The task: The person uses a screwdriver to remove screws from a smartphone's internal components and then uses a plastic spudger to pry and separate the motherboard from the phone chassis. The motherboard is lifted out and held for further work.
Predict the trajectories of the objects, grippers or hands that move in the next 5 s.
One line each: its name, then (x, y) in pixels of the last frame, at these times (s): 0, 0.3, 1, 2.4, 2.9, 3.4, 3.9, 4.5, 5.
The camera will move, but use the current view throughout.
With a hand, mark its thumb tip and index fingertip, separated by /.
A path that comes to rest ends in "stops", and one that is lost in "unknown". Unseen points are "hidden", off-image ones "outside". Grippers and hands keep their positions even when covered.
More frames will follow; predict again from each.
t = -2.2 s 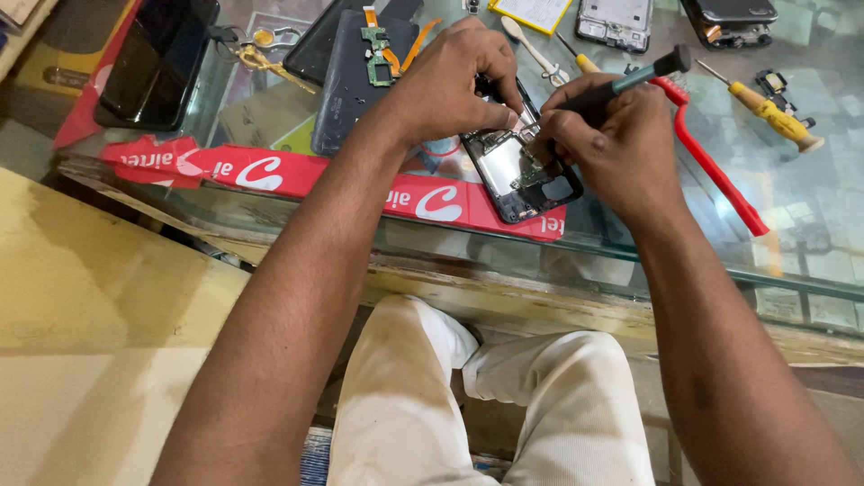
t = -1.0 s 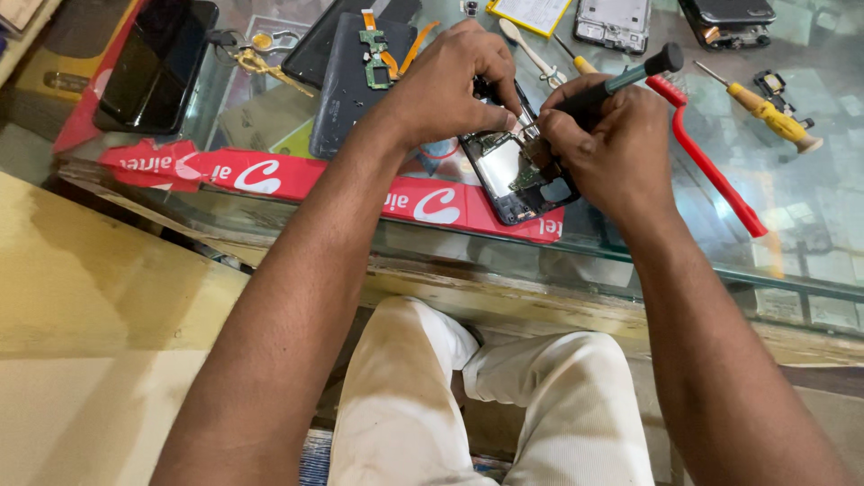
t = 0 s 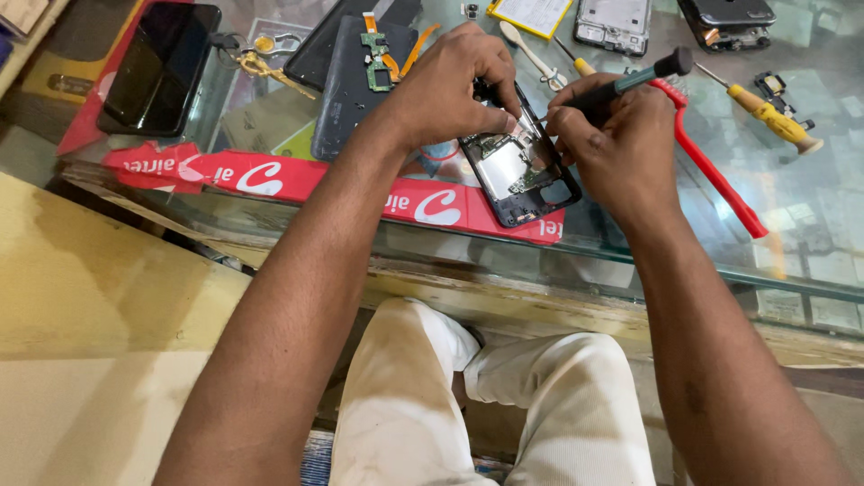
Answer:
black and teal precision screwdriver: (613, 89) (619, 87) (617, 116) (614, 117) (612, 115) (623, 111) stops
right hand: (566, 111)/(557, 113) (569, 108)/(561, 109) (554, 125)/(565, 128) (543, 128)/(549, 128) (542, 129)/(547, 127) (550, 126)/(558, 132) stops

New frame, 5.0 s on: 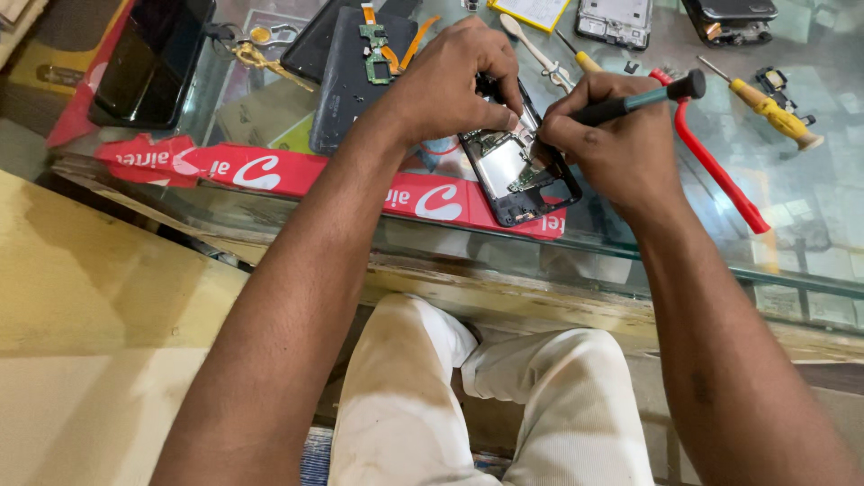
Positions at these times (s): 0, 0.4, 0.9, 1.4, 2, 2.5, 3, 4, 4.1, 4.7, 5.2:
black and teal precision screwdriver: (620, 107) (639, 97) (590, 217) (571, 212) (562, 203) (607, 136) (616, 134) (693, 138) (661, 149) (627, 131) (630, 128)
green phone motherboard with copper shielding: (520, 144) (520, 144) (502, 137) (506, 142) (477, 91) (522, 112) (511, 134) (516, 105) (517, 104) (521, 113) (520, 112)
left hand: (507, 129)/(510, 107) (508, 134)/(518, 112) (498, 100)/(505, 80) (481, 150)/(497, 114) (465, 94)/(470, 58) (510, 138)/(515, 94) (524, 118)/(516, 110) (512, 122)/(519, 81) (515, 124)/(521, 81) (514, 137)/(530, 81) (513, 140)/(528, 88)
right hand: (550, 121)/(557, 125) (580, 86)/(572, 92) (549, 182)/(564, 160) (526, 190)/(546, 161) (515, 191)/(546, 151) (523, 134)/(551, 92) (552, 111)/(539, 96) (622, 98)/(603, 94) (592, 117)/(597, 111) (564, 122)/(571, 110) (571, 110)/(572, 105)

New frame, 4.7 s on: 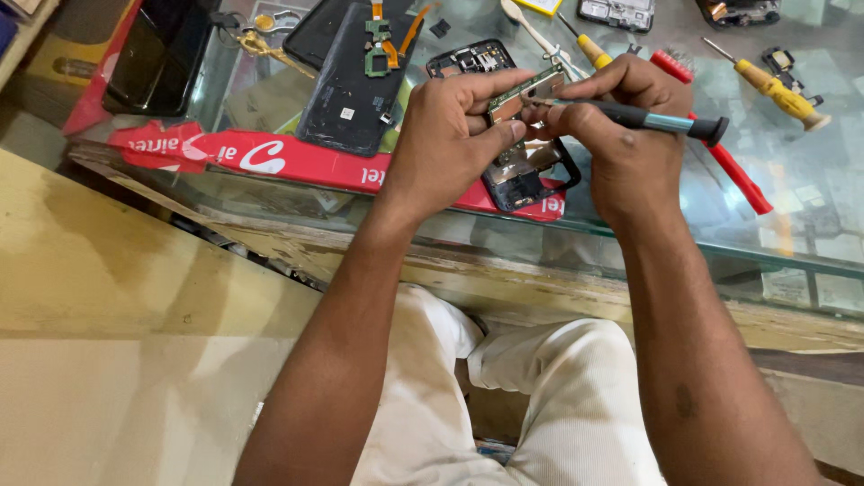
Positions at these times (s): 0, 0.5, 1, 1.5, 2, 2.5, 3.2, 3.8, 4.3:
black and teal precision screwdriver: (630, 116) (633, 113) (629, 114) (654, 116) (634, 116) (594, 107) (543, 103) stops
green phone motherboard with copper shielding: (524, 100) (523, 99) (520, 100) (526, 93) (509, 76) (510, 67) (505, 53) (506, 62) (502, 66)
left hand: (517, 124)/(533, 67) (516, 127)/(531, 75) (511, 129)/(530, 72) (513, 121)/(525, 61) (513, 122)/(519, 34) (512, 105)/(514, 21) (508, 76)/(507, 13) (501, 76)/(504, 36) (501, 74)/(501, 42)
right hand: (567, 108)/(575, 96) (574, 96)/(576, 90) (568, 102)/(569, 96) (583, 84)/(594, 83) (612, 95)/(620, 86) (597, 109)/(595, 89) (547, 106)/(551, 106) stops

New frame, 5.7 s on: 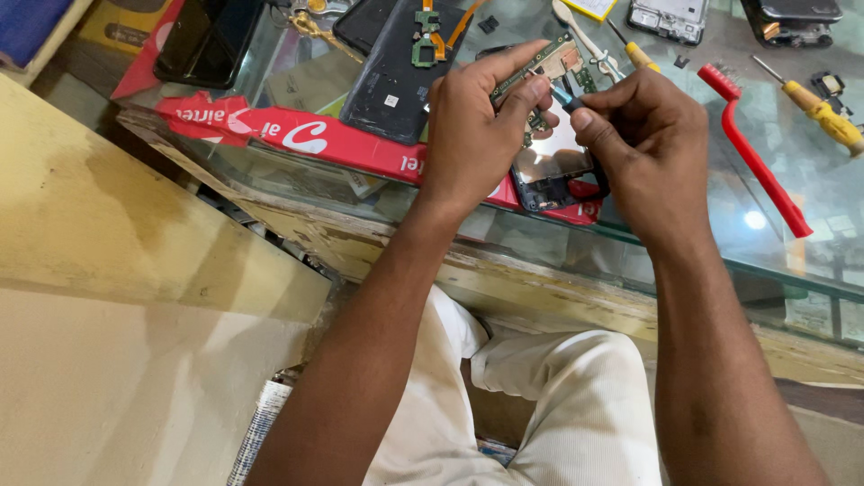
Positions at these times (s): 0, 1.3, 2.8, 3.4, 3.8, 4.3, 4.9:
black and teal precision screwdriver: (578, 108) (571, 114) (552, 136) stops
green phone motherboard with copper shielding: (545, 69) (536, 74) (514, 102) (517, 110) (524, 106) stops
left hand: (543, 80)/(547, 43) (540, 86)/(544, 50) (518, 108)/(525, 80) (519, 117)/(528, 89) (524, 116)/(534, 81) (523, 112)/(529, 87) (525, 111)/(536, 76)
right hand: (577, 113)/(590, 111) (574, 120)/(587, 123) (550, 139)/(558, 142) (550, 151)/(556, 153) (553, 153)/(558, 154) (554, 149)/(561, 154) (554, 148)/(563, 149)

